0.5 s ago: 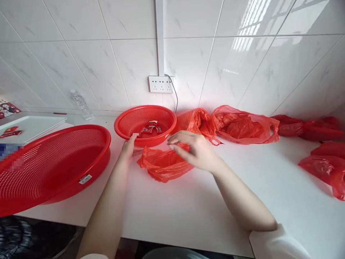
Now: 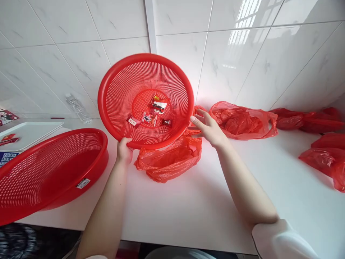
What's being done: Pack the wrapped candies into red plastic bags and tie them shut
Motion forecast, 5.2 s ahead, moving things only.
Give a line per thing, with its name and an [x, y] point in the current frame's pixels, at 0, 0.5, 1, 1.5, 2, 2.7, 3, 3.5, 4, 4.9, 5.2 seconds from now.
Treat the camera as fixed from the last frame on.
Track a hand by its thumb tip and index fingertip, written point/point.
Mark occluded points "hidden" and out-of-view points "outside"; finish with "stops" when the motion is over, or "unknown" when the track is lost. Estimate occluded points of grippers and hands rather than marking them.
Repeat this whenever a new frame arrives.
small red colander: [146, 101] [180, 93] [196, 83] [180, 89] [163, 112] [143, 115] [136, 127] [138, 124] stops
red plastic bag: [169, 160] [169, 160] [169, 163] [174, 159] [171, 158] [173, 168] [169, 170] [172, 165] [172, 158] [206, 137] [202, 146]
bunch of wrapped candies: [152, 114] [180, 129] [190, 122] [179, 129] [178, 132] [172, 162] [172, 162] [172, 162] [170, 158] hidden hidden
left hand: [132, 139]/[133, 133] [145, 148]/[138, 143] [144, 160]/[145, 161] [152, 150]/[154, 144] [149, 150]/[149, 146] [163, 169]/[173, 154] [162, 168]/[172, 155] [161, 159]/[166, 147] [149, 136]/[145, 138] [167, 113]/[160, 93] [163, 113]/[167, 108]
right hand: [192, 117]/[194, 109] [212, 117]/[211, 114] [225, 113]/[223, 108] [214, 117]/[212, 114] [208, 122]/[206, 118] [176, 132]/[174, 130] [160, 137]/[158, 135] [178, 132]/[176, 134] [184, 152]/[193, 149] [239, 111]/[248, 80] unknown

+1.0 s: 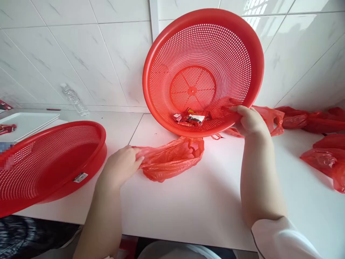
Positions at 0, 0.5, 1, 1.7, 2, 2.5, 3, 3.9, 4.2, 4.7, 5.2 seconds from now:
small red colander: [202, 75] [184, 80] [165, 105] [143, 108] [135, 121] [139, 116] stops
red plastic bag: [170, 160] [175, 156] [171, 155] [173, 165] [169, 167] [172, 162] [173, 154] [214, 133] [209, 144] [204, 141] [219, 154]
bunch of wrapped candies: [191, 118] [181, 125] [180, 128] [171, 158] [171, 158] [171, 158] [170, 155] hidden hidden hidden hidden
left hand: [143, 155]/[144, 157] [151, 146]/[153, 139] [148, 146]/[148, 141] [162, 165]/[173, 150] [162, 164]/[172, 151] [160, 155]/[166, 143] [149, 131]/[144, 133] [170, 106]/[163, 84] [166, 106]/[170, 101] [157, 99]/[164, 103] [210, 156]/[207, 156]
right hand: [230, 109]/[228, 104] [218, 112]/[216, 109] [212, 117]/[210, 113] [177, 128]/[175, 125] [161, 132]/[158, 131] [180, 128]/[177, 130] [184, 148]/[194, 146] [251, 106]/[263, 71] unknown

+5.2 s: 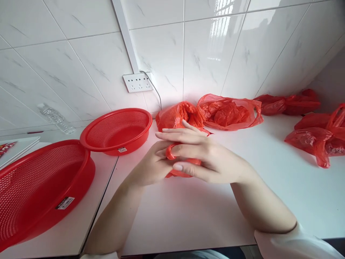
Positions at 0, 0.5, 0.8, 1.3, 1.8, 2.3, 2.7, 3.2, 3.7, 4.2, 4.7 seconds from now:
red plastic bag: [181, 164] [180, 157] [163, 164] [167, 158] [174, 156] [176, 150] [182, 148] [204, 174] [282, 126] [285, 116] [285, 116]
left hand: [189, 161]/[186, 161] [167, 126]/[178, 137] [161, 123]/[170, 129] [164, 138]/[170, 135] [166, 130]/[178, 117] [153, 129]/[155, 138] [156, 147]/[147, 154] unknown
right hand: [180, 163]/[171, 164] [189, 131]/[185, 125] [183, 151]/[175, 154] [173, 129]/[165, 125] [173, 133]/[175, 139] [192, 121]/[193, 128] [202, 128]/[202, 123] [207, 169]/[198, 167] [286, 102]/[293, 107] [184, 122]/[182, 124] [185, 126]/[185, 125]

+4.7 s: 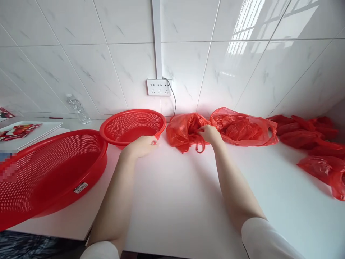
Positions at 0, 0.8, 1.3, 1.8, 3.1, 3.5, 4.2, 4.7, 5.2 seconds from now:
large red colander: [47, 176] [47, 176] [47, 176] [47, 176] [47, 176] [47, 176] [47, 176] [47, 176] [26, 182]
red plastic bag: [197, 131] [206, 124] [231, 133] [313, 133] [182, 154] [190, 147] [182, 169] [175, 159] [175, 159]
red plastic bag: hidden hidden hidden [229, 127] [217, 153] [218, 154] stops
red bag stuffed with bags: [183, 132] [183, 128] [185, 127] [193, 121] [198, 125] stops
left hand: [162, 144]/[160, 145] [184, 143]/[179, 130] [186, 141]/[180, 128] [201, 131]/[193, 122] [181, 135]/[176, 149] [186, 147]/[189, 151] [179, 163]/[174, 161] [105, 142]/[89, 137] [115, 159]/[99, 158]
right hand: [199, 133]/[198, 132] [219, 113]/[215, 117] [257, 108]/[249, 119] [344, 126]/[308, 117] [202, 141]/[193, 140] [207, 137]/[200, 138] [184, 167]/[188, 168] [170, 123]/[169, 126] [151, 145]/[152, 134]

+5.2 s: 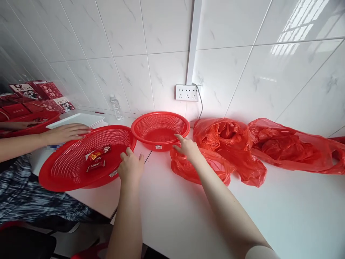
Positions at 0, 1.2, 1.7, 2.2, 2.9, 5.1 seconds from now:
large red colander: [87, 158] [80, 157] [92, 159] [98, 147] stops
small red colander: [160, 130] hidden hidden [166, 128] [167, 127] [211, 129]
red plastic bag: [199, 166] [199, 166] [199, 166] [199, 166] [199, 166] [191, 170]
bunch of wrapped candies: [97, 158] [97, 158] [97, 158] [97, 158] [169, 130] [194, 154]
right hand: [174, 145]/[175, 134] [145, 163]/[150, 150] [121, 168]/[126, 154] [162, 189]/[152, 185] [191, 130]/[189, 132] [254, 146]/[249, 145]

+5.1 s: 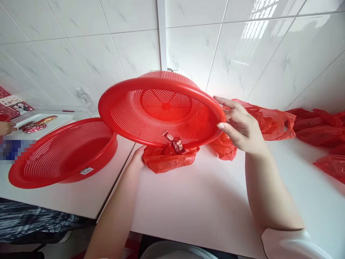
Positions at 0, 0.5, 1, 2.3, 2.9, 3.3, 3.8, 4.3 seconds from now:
small red colander: [162, 110] [178, 85] [148, 124] [155, 114] stops
red plastic bag: [170, 158] [170, 159] [170, 165] [196, 137] [196, 134] [219, 143] [201, 141] [214, 145]
left hand: [152, 145]/[154, 145] [158, 144]/[161, 147] [167, 156]/[169, 151] [140, 119]/[141, 123] [160, 99]/[172, 96] [211, 145]/[210, 138] [189, 112]/[200, 118] [203, 135]/[210, 138]
right hand: [219, 126]/[216, 126] [220, 109]/[215, 114] [175, 128]/[174, 129] [239, 103]/[233, 99] [225, 107]/[219, 108] [205, 128]/[196, 126] [222, 126]/[223, 122] [208, 115]/[196, 121]

